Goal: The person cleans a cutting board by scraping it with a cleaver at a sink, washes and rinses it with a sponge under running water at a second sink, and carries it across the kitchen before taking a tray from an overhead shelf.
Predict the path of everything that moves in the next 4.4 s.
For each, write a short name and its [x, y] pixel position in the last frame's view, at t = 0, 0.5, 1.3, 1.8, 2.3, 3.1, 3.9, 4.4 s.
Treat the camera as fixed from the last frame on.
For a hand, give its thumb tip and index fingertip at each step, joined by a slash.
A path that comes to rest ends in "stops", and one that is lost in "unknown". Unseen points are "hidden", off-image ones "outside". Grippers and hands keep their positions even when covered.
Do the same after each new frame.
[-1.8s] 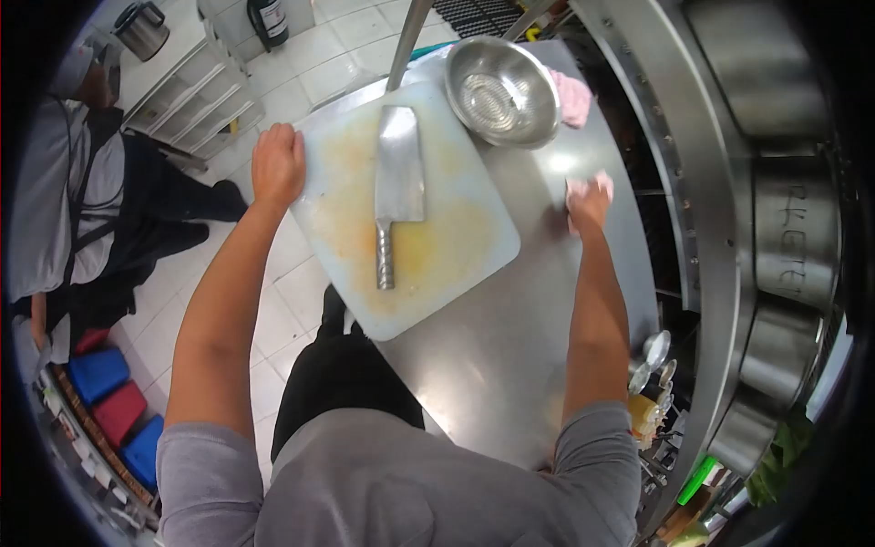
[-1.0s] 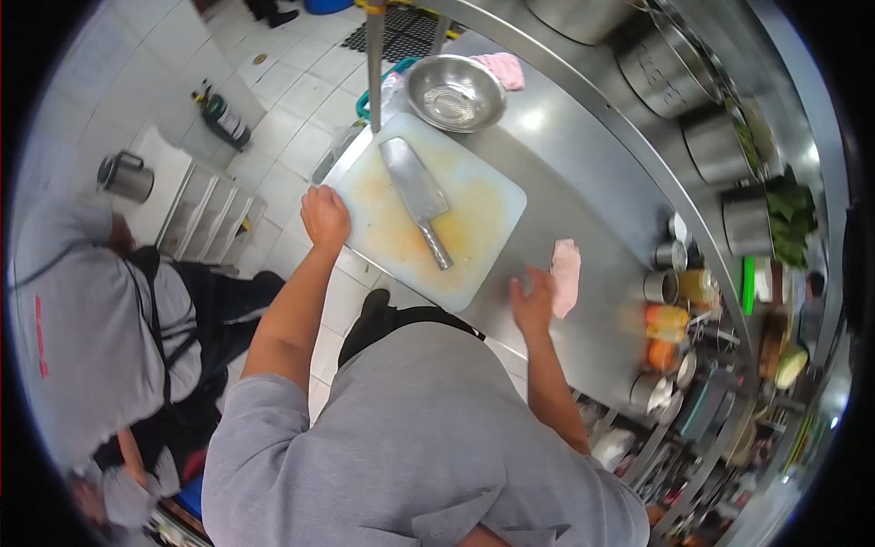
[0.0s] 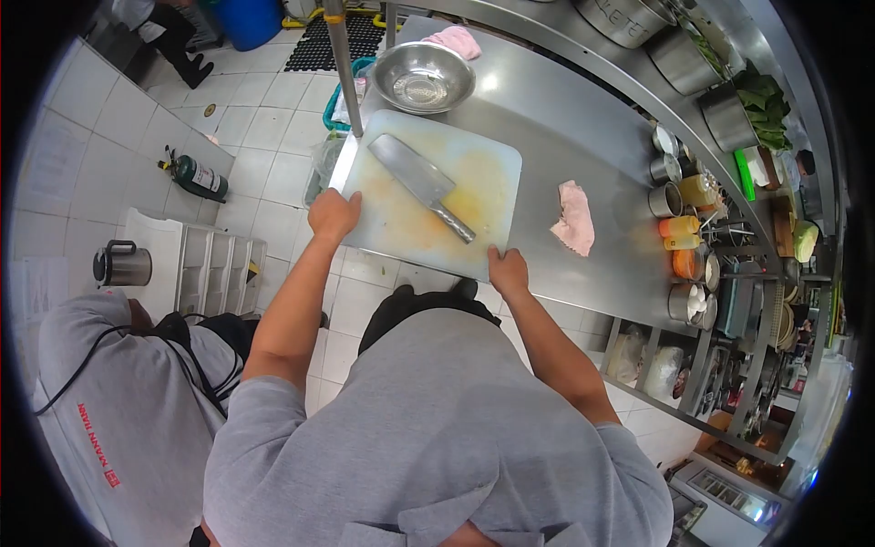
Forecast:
white stained cutting board: [433, 196] [433, 196] [479, 244] [584, 396] [623, 475] [649, 515] [674, 510] [669, 521]
left hand: [358, 197]/[336, 203] [359, 196]/[336, 205] [406, 235]/[398, 244] [554, 353]/[540, 349] [640, 453]/[628, 447] [675, 497]/[670, 492] [695, 497]/[693, 494] [688, 510]/[686, 506]
right hand: [491, 247]/[504, 259] [500, 244]/[513, 251] [548, 313]/[539, 324] [592, 458]/[577, 459] [603, 521]/[588, 521] [634, 546]/[626, 545] [665, 532]/[660, 531] [660, 538]/[655, 538]

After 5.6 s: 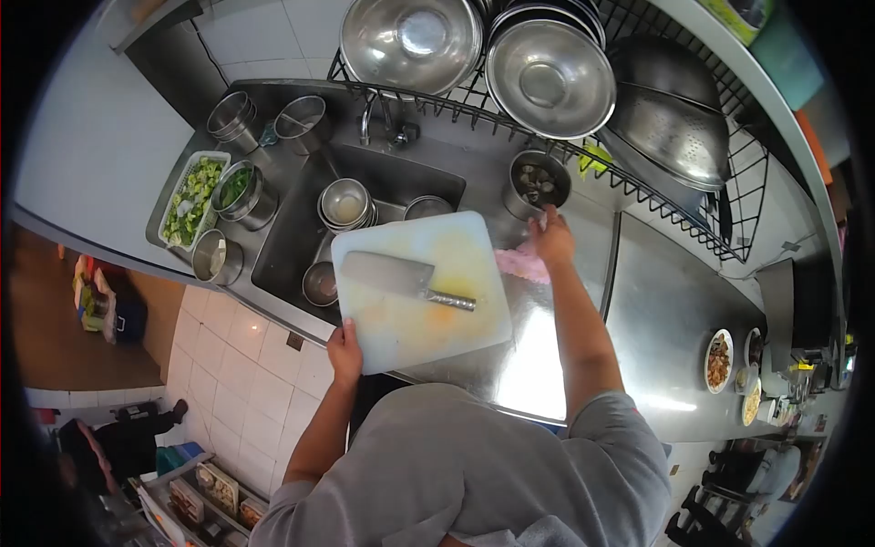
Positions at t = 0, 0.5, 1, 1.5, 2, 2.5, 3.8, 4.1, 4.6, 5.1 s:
white stained cutting board: [421, 290] [438, 236] [468, 237] stops
steel cleaver: [403, 279] [403, 279] [434, 237] [437, 233] [473, 227] [464, 226] [464, 226] [464, 226] [464, 226] [468, 249]
steel pot of clams: [537, 185] [563, 231] [590, 264] stops
green scouring sponge: hidden [269, 135] [269, 135] [269, 135] [269, 135] [269, 135] hidden [302, 106] [456, 230] [507, 263]
left hand: [348, 319]/[354, 337] [369, 262]/[381, 279] [425, 304]/[420, 305] [300, 418]/[304, 421] [317, 305]/[318, 315] [308, 122]/[307, 124] [316, 134]/[317, 132] [299, 107]/[298, 104] [431, 237]/[439, 238] [452, 309]/[457, 292]
right hand: [531, 223]/[544, 207] [561, 262]/[572, 258] [489, 261]/[493, 231] [465, 241]/[473, 227] [487, 269]/[491, 250] [418, 241]/[425, 224] [359, 165]/[356, 173] [383, 186]/[382, 192] [453, 225]/[457, 227] [511, 260]/[514, 261]

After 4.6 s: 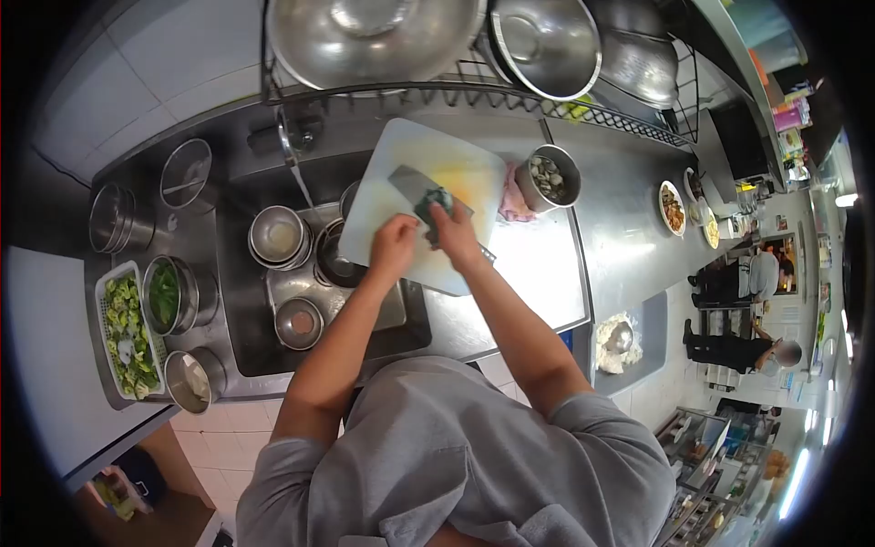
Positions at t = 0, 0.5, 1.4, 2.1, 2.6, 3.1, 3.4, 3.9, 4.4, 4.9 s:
steel cleaver: [427, 194] [434, 215] [413, 232] [428, 237] [429, 236] [442, 231] [453, 235] [387, 216] [373, 222] [379, 229]
green scouring sponge: [435, 208] [512, 219] [406, 262] [425, 260] [428, 261] [465, 296] [471, 290] [451, 302] [432, 293] [484, 243]
left hand: [412, 226]/[418, 222] [460, 281]/[453, 262] [394, 292]/[394, 289] [424, 298]/[409, 289] [416, 312]/[406, 300] [442, 292]/[429, 279] [454, 279]/[443, 282] [399, 231]/[404, 226] [387, 231]/[388, 230] [393, 234]/[396, 236]
right hand: [433, 205]/[432, 204] [507, 213]/[503, 211] [416, 267]/[400, 256] [423, 277]/[412, 270] [427, 268]/[420, 262] [452, 268]/[438, 266] [454, 272]/[453, 264] [423, 290]/[414, 282] [413, 294]/[423, 282] [458, 251]/[472, 226]

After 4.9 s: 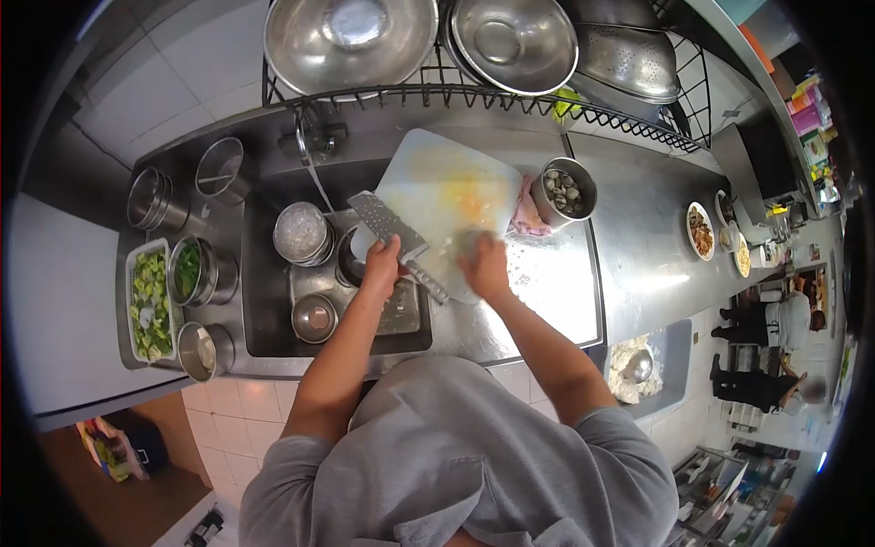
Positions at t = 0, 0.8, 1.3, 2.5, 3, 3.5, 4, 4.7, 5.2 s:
steel cleaver: [391, 232] [324, 276] [319, 282] [324, 285] [291, 318] [188, 399] [295, 309] [291, 323] [297, 303]
green scouring sponge: [473, 243] [474, 164] [493, 210] [444, 223] [242, 175] [229, 170] stops
left hand: [399, 236]/[403, 238] [326, 287]/[332, 291] [319, 292]/[326, 295] [322, 293]/[328, 298] [273, 315]/[282, 315] unknown
right hand: [462, 257]/[478, 233] [466, 163]/[471, 154] [482, 216]/[489, 205] [434, 232]/[439, 214] [252, 168]/[259, 164] [301, 166]/[304, 170] [305, 166]/[307, 167] [317, 165]/[325, 144] [316, 184]/[317, 177]

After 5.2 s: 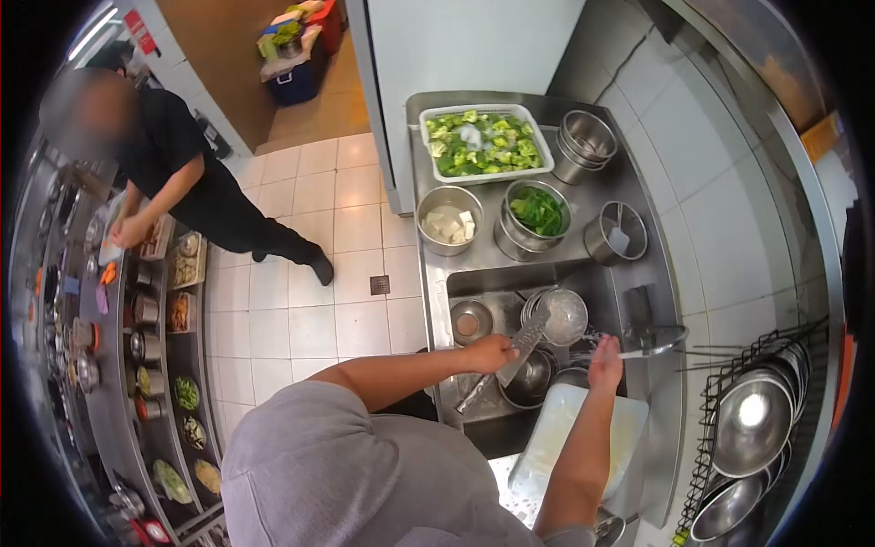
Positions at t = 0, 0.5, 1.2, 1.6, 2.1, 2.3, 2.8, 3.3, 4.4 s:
steel cleaver: [520, 350] [490, 361] [593, 371] [616, 312] [610, 344] [608, 346] [615, 318] [590, 449] [530, 494]
left hand: [518, 352]/[505, 354] [505, 355]/[492, 358] [616, 342]/[613, 344] [617, 339]/[615, 336] [623, 370]/[620, 343] [619, 346]/[624, 315] [611, 330]/[606, 327] [619, 358]/[616, 360] [653, 358]/[646, 363]
right hand: [612, 340]/[614, 335] [614, 345]/[614, 335] [600, 381]/[614, 364] [607, 347]/[615, 340] [599, 376]/[586, 375] [603, 368]/[597, 368] [599, 360]/[616, 341] [554, 481]/[579, 468] [497, 511]/[513, 507]

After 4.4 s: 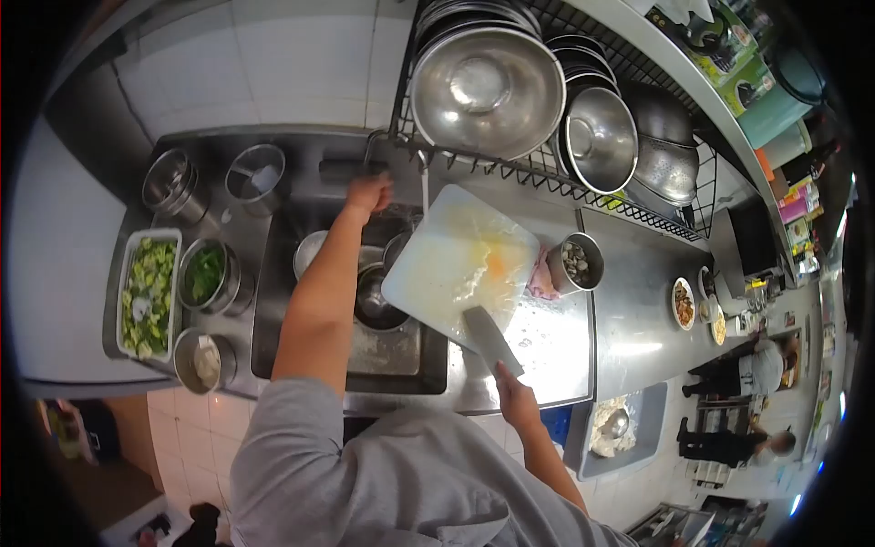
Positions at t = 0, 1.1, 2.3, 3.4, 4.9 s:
white stained cutting board: [461, 268] [466, 269] [472, 282] stops
steel cleaver: [492, 345] [482, 312] [508, 316] [526, 313] [512, 264]
curved chrome faucet: [386, 141] [402, 148] stops
left hand: [387, 177]/[390, 186] [410, 263]/[410, 273] [414, 306]/[416, 311] [442, 287]/[410, 282] [444, 265]/[409, 246]
right hand: [501, 382]/[502, 364] [494, 349]/[493, 331] [532, 346]/[530, 323] [524, 335]/[527, 318] [515, 290]/[516, 275]

